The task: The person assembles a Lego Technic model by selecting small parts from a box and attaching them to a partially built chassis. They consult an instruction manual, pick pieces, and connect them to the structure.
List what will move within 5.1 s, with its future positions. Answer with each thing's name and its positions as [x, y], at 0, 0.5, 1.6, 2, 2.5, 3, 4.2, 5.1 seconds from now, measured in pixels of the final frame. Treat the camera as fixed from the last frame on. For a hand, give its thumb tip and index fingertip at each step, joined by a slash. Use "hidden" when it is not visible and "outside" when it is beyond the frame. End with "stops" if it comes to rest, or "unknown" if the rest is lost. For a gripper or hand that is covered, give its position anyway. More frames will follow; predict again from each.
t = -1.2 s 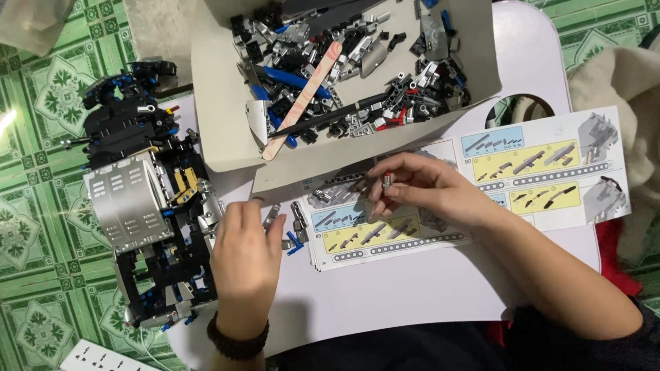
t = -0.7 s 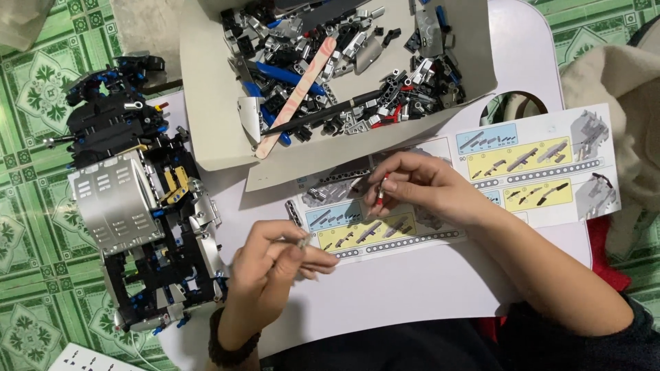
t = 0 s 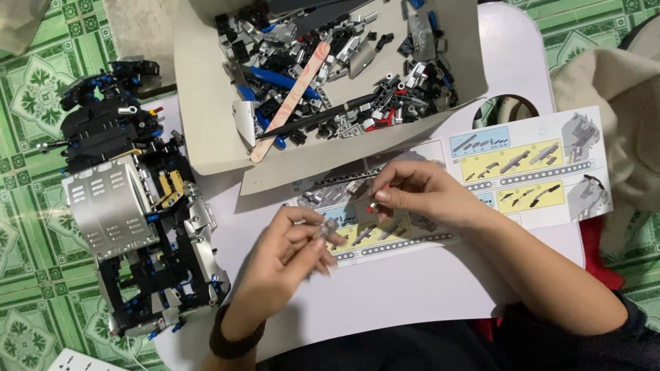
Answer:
silver Lego connector piece: hidden hidden [258, 266] [273, 253] [298, 231] [322, 232] [315, 232] [317, 241]
left hand: [322, 244]/[326, 223] [294, 234]/[289, 209] [267, 280]/[253, 264] [273, 263]/[270, 247] [300, 235]/[297, 223] [322, 241]/[316, 227] [307, 244]/[307, 229] [265, 217]/[270, 202]

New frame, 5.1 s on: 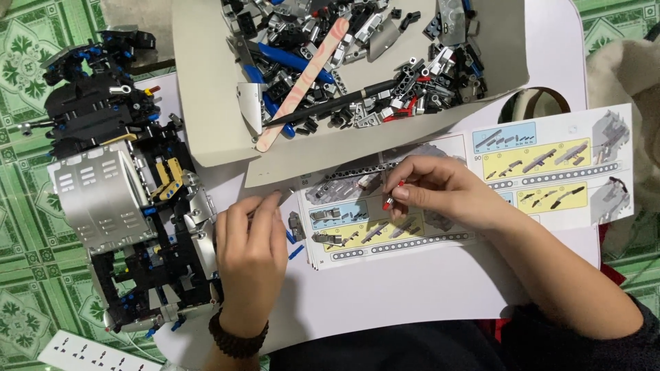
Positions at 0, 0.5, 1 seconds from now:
small red and silver Lego assembly: [390, 202] [409, 200] [426, 193]
left hand: [270, 212]/[276, 196] [252, 220]/[275, 193] [252, 211]/[266, 194]
right hand: [398, 194]/[389, 194] [409, 190]/[400, 190] [427, 184]/[406, 179]

